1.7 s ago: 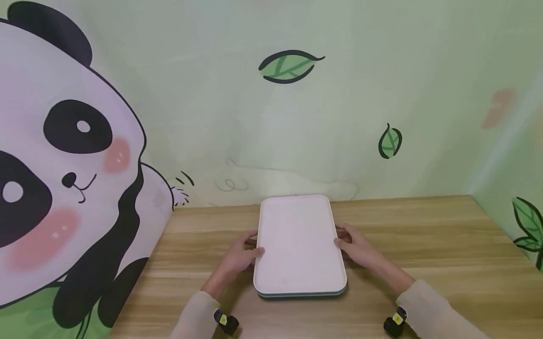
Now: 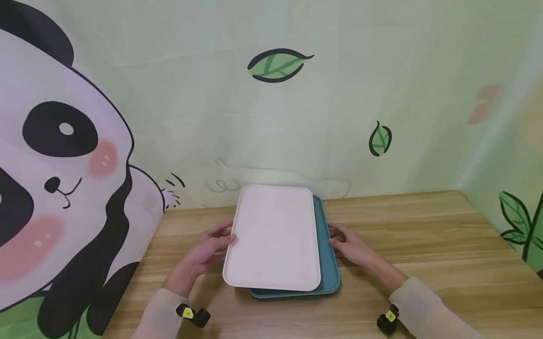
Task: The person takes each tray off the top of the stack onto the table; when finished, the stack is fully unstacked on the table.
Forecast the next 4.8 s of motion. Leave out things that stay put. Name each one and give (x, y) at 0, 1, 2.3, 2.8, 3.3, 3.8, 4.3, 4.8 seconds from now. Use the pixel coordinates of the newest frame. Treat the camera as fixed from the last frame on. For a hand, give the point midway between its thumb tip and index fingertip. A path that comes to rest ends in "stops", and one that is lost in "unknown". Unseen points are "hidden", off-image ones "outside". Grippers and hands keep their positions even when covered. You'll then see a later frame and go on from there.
white tray: (273, 235) (203, 250) (194, 251) stops
teal blue tray: (325, 250) (325, 250) (325, 250) (325, 250) (325, 250) (325, 250) (325, 250) (294, 246)
left hand: (236, 225) (172, 240) (160, 248) (160, 248) (194, 235) (247, 235) (252, 237) (252, 237)

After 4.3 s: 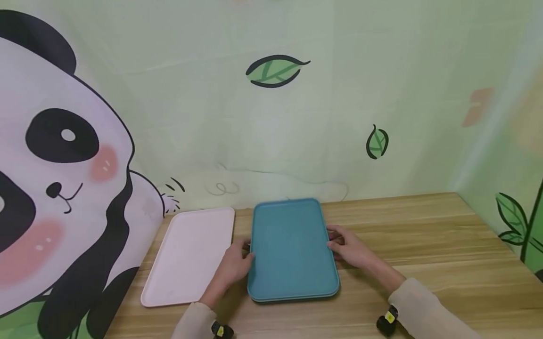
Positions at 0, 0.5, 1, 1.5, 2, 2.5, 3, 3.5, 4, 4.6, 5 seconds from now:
teal blue tray: (291, 248) (291, 247) (278, 249) (274, 248) (268, 248) (268, 247) (267, 244) (271, 246) (328, 247) (362, 243) (352, 242)
left hand: (251, 240) (251, 240) (238, 242) (228, 234) (230, 239) (231, 239) (231, 239) (229, 234) (231, 239) stops
right hand: (319, 231) (319, 233) (307, 236) (304, 238) (300, 237) (297, 236) (295, 227) (300, 227) (351, 229) (384, 229) (375, 228)

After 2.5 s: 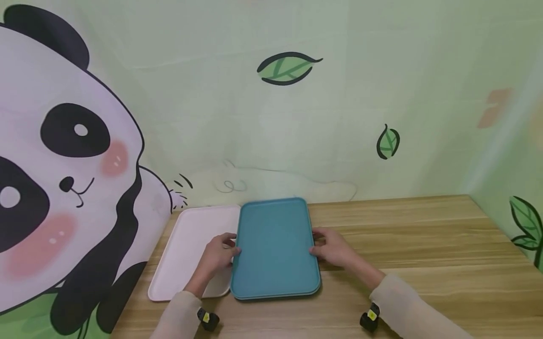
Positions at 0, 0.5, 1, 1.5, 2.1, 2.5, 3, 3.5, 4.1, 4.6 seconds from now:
teal blue tray: (275, 246) (274, 242) (278, 244) (335, 247) (370, 243) (360, 242) (357, 246) stops
right hand: (304, 235) (302, 226) (307, 227) (359, 230) (393, 231) (383, 229) (380, 231) (368, 225) (306, 240) (305, 242)

